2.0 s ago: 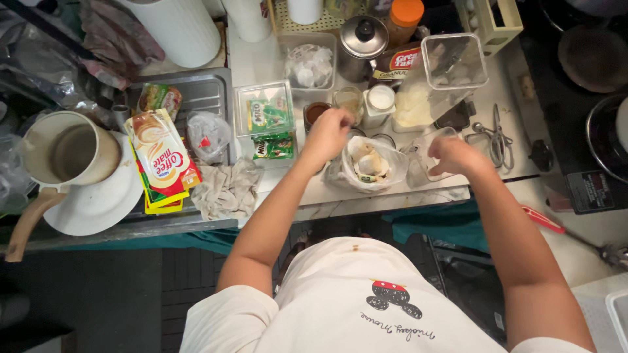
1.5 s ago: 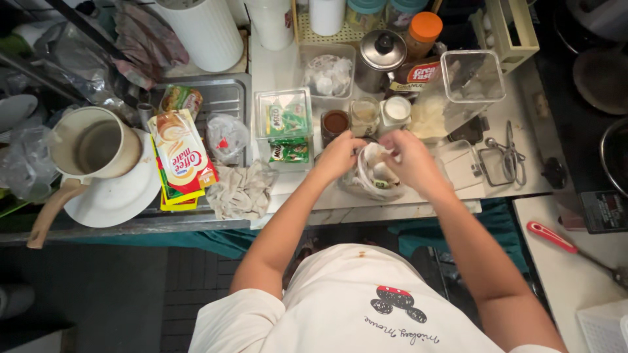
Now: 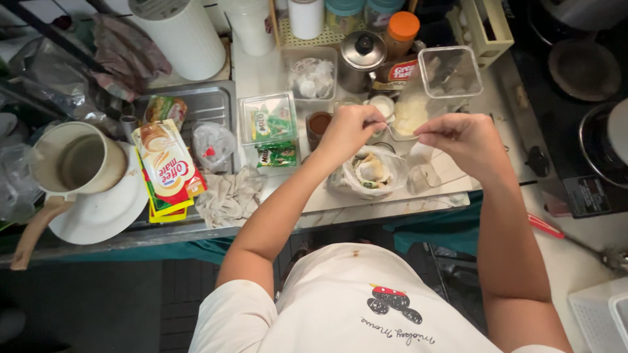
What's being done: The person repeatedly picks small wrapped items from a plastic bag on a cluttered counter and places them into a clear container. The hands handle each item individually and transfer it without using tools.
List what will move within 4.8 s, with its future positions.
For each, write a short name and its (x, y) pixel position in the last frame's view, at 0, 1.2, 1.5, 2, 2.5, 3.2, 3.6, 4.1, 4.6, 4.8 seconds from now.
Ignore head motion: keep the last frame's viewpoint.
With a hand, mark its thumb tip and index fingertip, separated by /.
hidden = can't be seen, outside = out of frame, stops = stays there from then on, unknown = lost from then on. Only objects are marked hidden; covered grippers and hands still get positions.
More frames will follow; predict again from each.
white tea bag: hidden hidden hidden hidden hidden hidden hidden hidden (396, 146) (413, 136)
left hand: (383, 128)/(381, 122) (417, 158)/(420, 155) (420, 157)/(416, 159) (404, 161)/(418, 156) (411, 163)/(414, 159) (413, 165)/(413, 160) (401, 148)/(407, 137) (367, 142)/(362, 135) (367, 116)/(391, 140) (393, 161)/(397, 160)
right hand: (422, 138)/(419, 131) (430, 175)/(428, 171) (429, 177)/(423, 172) (425, 179)/(427, 166) (426, 183)/(424, 172) (429, 183)/(423, 176) (431, 158)/(432, 153) (378, 172)/(378, 159) (404, 140)/(407, 136) (420, 128)/(426, 126)

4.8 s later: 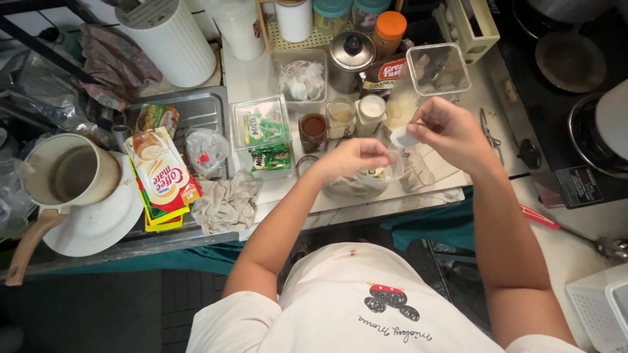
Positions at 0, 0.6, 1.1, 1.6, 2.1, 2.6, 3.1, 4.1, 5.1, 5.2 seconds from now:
white tea bag: (403, 137) (439, 102) (458, 118) hidden hidden hidden hidden hidden hidden hidden
left hand: (385, 162)/(390, 161) (376, 142)/(381, 154) (380, 83)/(387, 94) (479, 126)/(471, 139) (448, 144)/(442, 146) (448, 149)/(441, 150) (445, 163)/(444, 160) (421, 167)/(422, 160) (403, 172)/(403, 162) (403, 171)/(406, 165)
right hand: (410, 129)/(416, 126) (455, 89)/(463, 87) (475, 110)/(484, 101) (449, 152)/(454, 147) (430, 180)/(427, 169) (433, 170)/(425, 159) (423, 175)/(422, 174) (426, 180)/(418, 170) (419, 187)/(415, 178) (426, 184)/(424, 175)

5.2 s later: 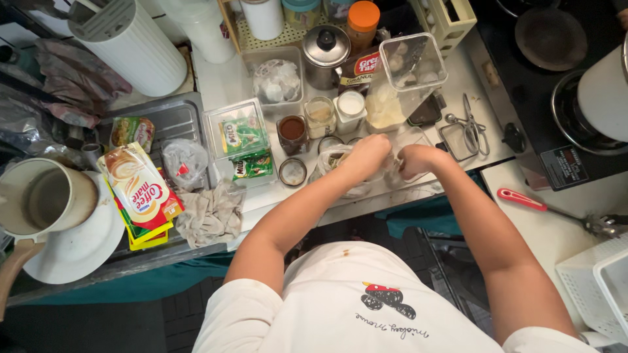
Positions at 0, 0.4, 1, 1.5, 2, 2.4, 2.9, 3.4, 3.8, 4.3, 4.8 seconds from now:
tea bag with green tag: hidden hidden (335, 162) (370, 139) (402, 136) (415, 136) (409, 137) (395, 146) (389, 147) hidden hidden
left hand: (383, 166)/(385, 160) (369, 143)/(369, 136) (323, 158)/(325, 152) (361, 140)/(366, 140) (395, 138)/(392, 131) (408, 141)/(403, 139) (397, 139)/(397, 134) (362, 134)/(362, 128) (351, 136)/(351, 130) (341, 139)/(339, 134) (339, 142)/(338, 138)
right hand: (408, 176)/(406, 167) (392, 151)/(393, 139) (340, 164)/(340, 159) (374, 132)/(374, 123) (405, 138)/(404, 132) (413, 142)/(414, 126) (420, 137)/(416, 130) (405, 147)/(398, 145) (406, 145)/(396, 141) (414, 163)/(413, 160) (420, 154)/(397, 143)

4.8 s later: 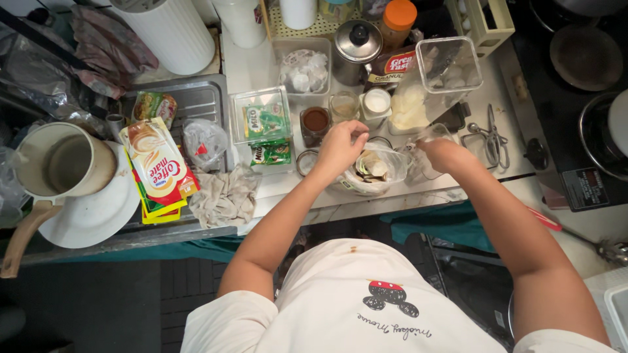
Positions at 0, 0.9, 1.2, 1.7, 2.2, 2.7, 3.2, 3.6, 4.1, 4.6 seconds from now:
left hand: (367, 136)/(365, 131) (414, 147)/(412, 140) (408, 142)/(415, 139) (408, 141)/(419, 136) (407, 141)/(417, 136) (410, 139)/(418, 136) (409, 142)/(417, 136) (409, 140)/(418, 136) (410, 142)/(418, 135) (420, 139)/(426, 132)
right hand: (441, 158)/(419, 145) (430, 143)/(427, 144) (433, 148)/(432, 150) (434, 152)/(434, 157) (434, 151)/(432, 152) (436, 152)/(435, 155) (435, 151)/(434, 152) (435, 159)/(436, 159) (434, 160)/(427, 157) (449, 146)/(444, 137)

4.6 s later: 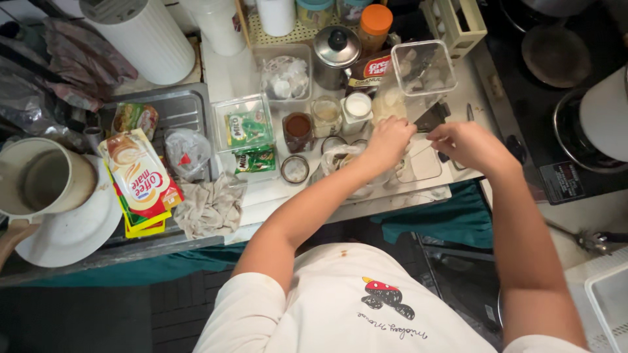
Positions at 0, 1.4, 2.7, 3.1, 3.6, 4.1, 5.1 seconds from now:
tea bag with green tag: hidden (390, 137) (400, 134) (408, 146) (405, 138) (414, 150) hidden
left hand: (405, 142)/(410, 135) (374, 139)/(379, 128) (398, 130)/(397, 128) (406, 151)/(404, 147) (406, 145)/(404, 135) (390, 173)/(401, 163) (391, 174)/(402, 169)
right hand: (433, 148)/(428, 139) (396, 136)/(391, 126) (404, 138)/(407, 126) (415, 139)/(402, 109) (410, 142)/(416, 132) (426, 154)/(429, 152) (418, 155)/(421, 157)

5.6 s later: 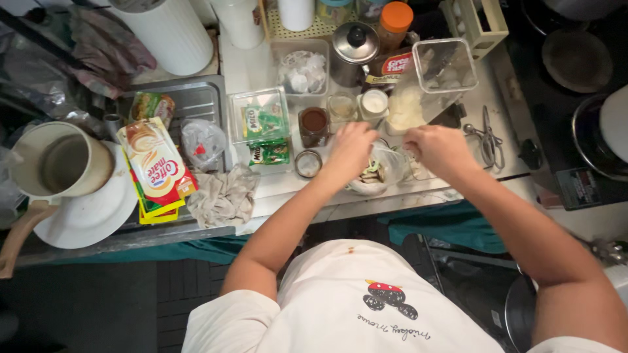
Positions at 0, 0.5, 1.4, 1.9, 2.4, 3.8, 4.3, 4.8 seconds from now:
tea bag with green tag: hidden hidden (385, 126) (391, 125) (389, 157) (416, 146) (411, 148) hidden
left hand: (368, 148)/(376, 138) (352, 162)/(353, 152) (373, 131)/(370, 124) (381, 120)/(383, 123) (379, 154)/(379, 149) (391, 140)/(393, 133) (379, 141)/(378, 134) (366, 148)/(366, 140)
right hand: (408, 148)/(409, 145) (367, 165)/(367, 148) (386, 162)/(381, 155) (382, 148)/(377, 146) (394, 143)/(384, 127) (433, 152)/(429, 151) (427, 153)/(422, 151) (431, 150)/(423, 142)

